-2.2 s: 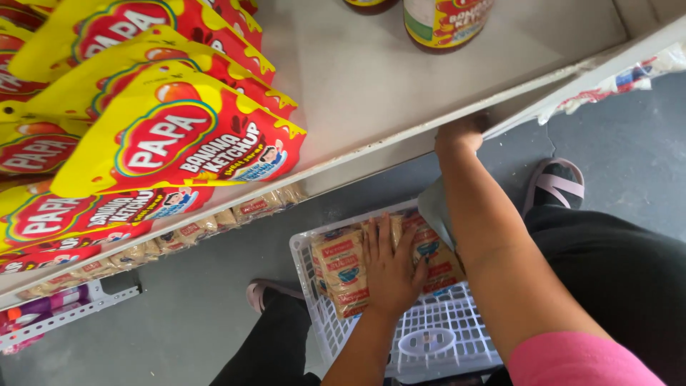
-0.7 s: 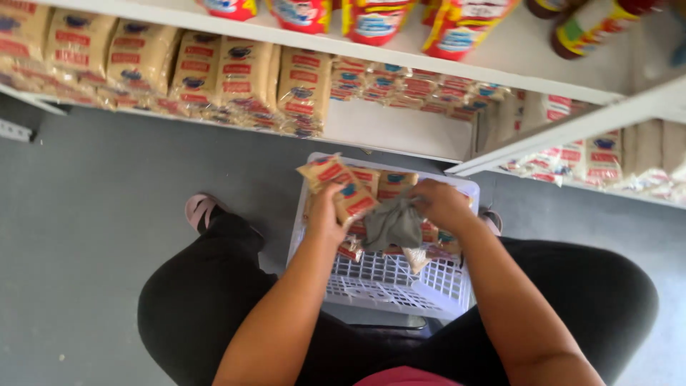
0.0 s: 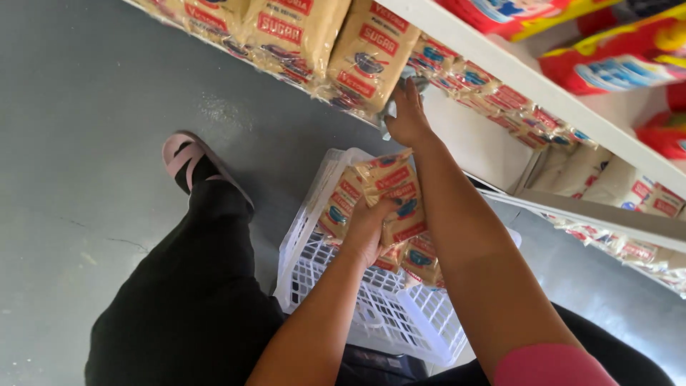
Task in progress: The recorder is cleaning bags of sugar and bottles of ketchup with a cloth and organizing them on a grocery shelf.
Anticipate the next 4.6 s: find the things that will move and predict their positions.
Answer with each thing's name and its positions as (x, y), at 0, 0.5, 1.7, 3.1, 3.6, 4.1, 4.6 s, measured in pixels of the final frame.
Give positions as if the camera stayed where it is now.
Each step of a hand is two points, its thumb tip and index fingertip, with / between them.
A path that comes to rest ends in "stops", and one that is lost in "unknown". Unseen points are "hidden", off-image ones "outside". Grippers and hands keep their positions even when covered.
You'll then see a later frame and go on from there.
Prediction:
gray cloth: (401, 99) (442, 141) (532, 149) (452, 137) (553, 208) (524, 304) (507, 318)
small brown sugar packs: (393, 196) (392, 202) (394, 192) (397, 180) (395, 188) (474, 270) (484, 287)
left hand: (395, 203)/(398, 186) (394, 207)/(393, 190) (399, 197)/(400, 181) (402, 190)/(405, 172) (398, 187)/(403, 176) (478, 238)/(527, 246) (497, 266)/(522, 272)
right hand: (385, 118)/(391, 78) (452, 158)/(449, 156) (496, 167)/(503, 147) (445, 135)/(433, 124) (680, 253)/(675, 238) (491, 327)/(561, 292) (574, 272)/(649, 250)

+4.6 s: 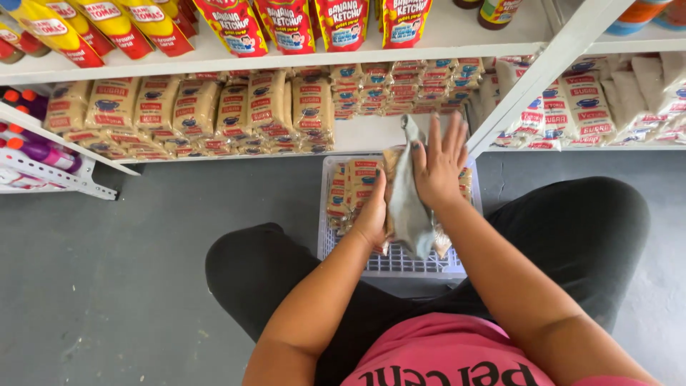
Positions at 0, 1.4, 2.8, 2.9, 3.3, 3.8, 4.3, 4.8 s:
gray cloth: (408, 198) (415, 195) (428, 196) (429, 191) (388, 170) (377, 187) (404, 175) (433, 177)
small brown sugar packs: (393, 193) (399, 177) (400, 215) (401, 212) (365, 189) (358, 184) (368, 176) (403, 162)
left hand: (379, 172)/(416, 176) (397, 175)/(375, 148) (415, 212)/(425, 192) (416, 211)/(428, 184) (364, 174)/(386, 156) (353, 171)/(375, 154) (350, 165)/(357, 161) (375, 162)/(391, 145)
right hand: (410, 149)/(424, 116) (429, 181)/(411, 171) (416, 129)/(421, 156) (441, 119)/(437, 142) (374, 211)/(383, 170) (391, 181)/(393, 153) (417, 172)/(416, 158) (456, 158)/(455, 147)

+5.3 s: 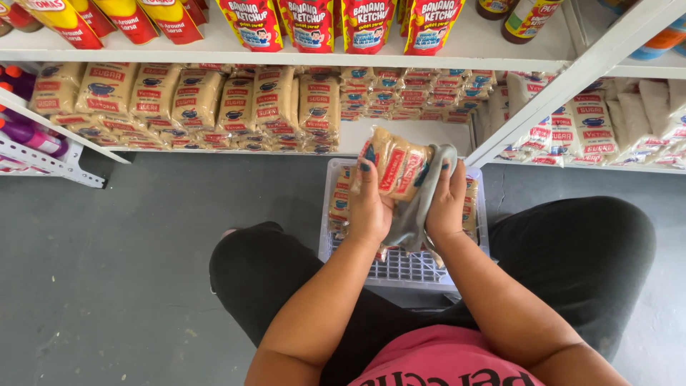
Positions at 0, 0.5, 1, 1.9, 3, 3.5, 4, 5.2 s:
gray cloth: (418, 204) (417, 194) (395, 193) (388, 205) (390, 211) (381, 199) (397, 163) (417, 177)
small brown sugar packs: (394, 167) (385, 174) (360, 173) (355, 145) (355, 148) (349, 133) stops
small brown sugar packs: hidden hidden hidden (356, 200) (356, 200) (356, 200) (362, 199) (393, 170)
left hand: (360, 165)/(376, 146) (381, 181)/(386, 164) (336, 171)/(352, 159) (359, 164)/(356, 159) (367, 173)/(359, 170) (364, 168)/(360, 158) (383, 205)/(343, 184) (363, 158)/(407, 146)
right hand: (444, 165)/(435, 162) (439, 161)/(430, 151) (422, 192)/(411, 160) (367, 155)/(364, 156) (363, 166)/(375, 159) (369, 172)/(371, 163) (424, 143)/(418, 139) (400, 173)/(406, 143)

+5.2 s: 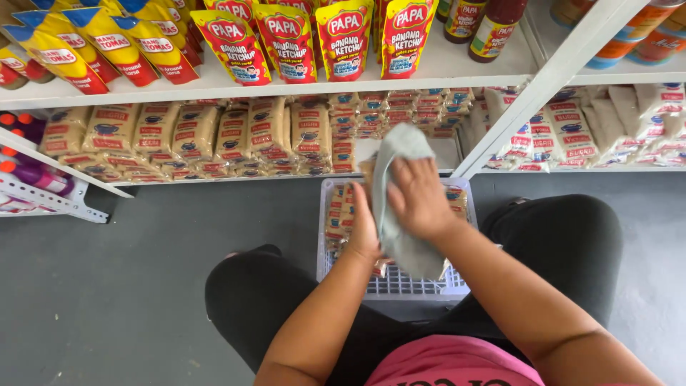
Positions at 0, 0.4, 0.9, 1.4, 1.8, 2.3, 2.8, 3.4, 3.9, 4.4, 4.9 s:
gray cloth: (402, 198) (397, 188) (402, 181) (401, 194) (403, 238) (388, 187) (384, 208) (383, 213) (392, 238) (426, 207) (438, 199)
small brown sugar packs: (375, 193) (378, 194) (383, 196) (380, 190) (379, 185) (373, 182) (367, 179) (358, 181) (357, 189) (380, 173) (374, 179)
left hand: (352, 183)/(393, 170) (378, 194)/(400, 170) (369, 191)/(392, 164) (367, 191)/(394, 174) (359, 182)/(360, 161) (361, 182)/(388, 162) (350, 175)/(389, 165) (352, 185)/(375, 163) (348, 191)/(356, 160) (399, 191)/(401, 182) (376, 184)/(378, 168)
right hand: (387, 195)/(391, 167) (390, 195)/(389, 164) (400, 187)/(397, 155) (394, 214)/(394, 177) (412, 201)/(398, 195) (373, 229)/(367, 191) (380, 244)/(376, 203) (378, 241)/(378, 201) (396, 212)/(390, 198) (433, 186)/(416, 181) (438, 190)/(433, 180)

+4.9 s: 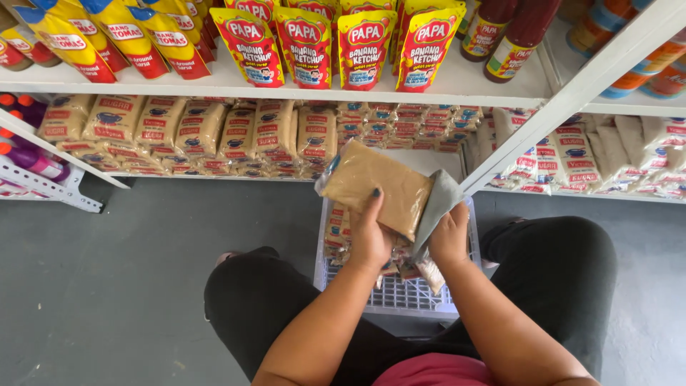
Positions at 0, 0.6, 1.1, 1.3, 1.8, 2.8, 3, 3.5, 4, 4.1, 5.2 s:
gray cloth: (436, 209) (445, 192) (436, 210) (437, 212) (424, 209) (452, 206) (456, 195) (475, 195) (403, 172) (401, 187) (370, 223)
small brown sugar packs: (377, 189) (421, 235) (417, 237) (412, 237) (410, 244) (414, 225) (414, 219) (407, 215) (398, 239) (396, 234) hidden
left hand: (376, 193)/(378, 176) (427, 253)/(432, 240) (431, 240)/(430, 227) (429, 242)/(426, 229) (426, 240)/(424, 226) (422, 226)/(419, 213) (416, 218)/(416, 206) (409, 211)/(412, 201) (393, 205)/(411, 198) (386, 199)/(403, 191) (354, 187)/(381, 184)
right hand: (437, 200)/(432, 190) (438, 185)/(432, 177) (434, 196)/(429, 195) (445, 191)/(438, 184) (430, 203)/(431, 191) (455, 184)/(456, 181) (472, 178)/(472, 169) (508, 171)/(510, 164) (418, 196)/(410, 159) (413, 216)/(411, 172) (385, 277)/(372, 240)

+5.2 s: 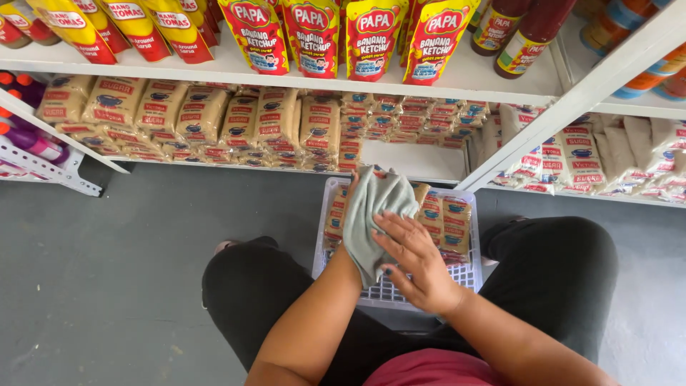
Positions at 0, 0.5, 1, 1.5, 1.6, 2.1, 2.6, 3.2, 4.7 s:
gray cloth: (375, 214) (395, 213) (382, 195) (391, 208) (377, 202) (381, 207) (400, 242) (425, 224) (402, 227)
small brown sugar packs: hidden (364, 204) (397, 204) (376, 203) (401, 198) (369, 196) (378, 198) (384, 180) (364, 172)
left hand: (359, 177)/(386, 176) (345, 177)/(373, 163) (365, 179)/(407, 170) (348, 170)/(394, 159) (370, 176)/(412, 167) (354, 183)/(399, 171) (368, 199)/(375, 172) (405, 193)/(397, 175) (355, 179)/(348, 172)
right hand: (387, 270)/(376, 232) (420, 218)/(418, 207) (384, 255)/(370, 227) (396, 256)/(388, 223) (384, 249)/(373, 211) (374, 264)/(377, 208) (411, 211)/(401, 200) (456, 200)/(430, 188) (377, 188)/(386, 183)

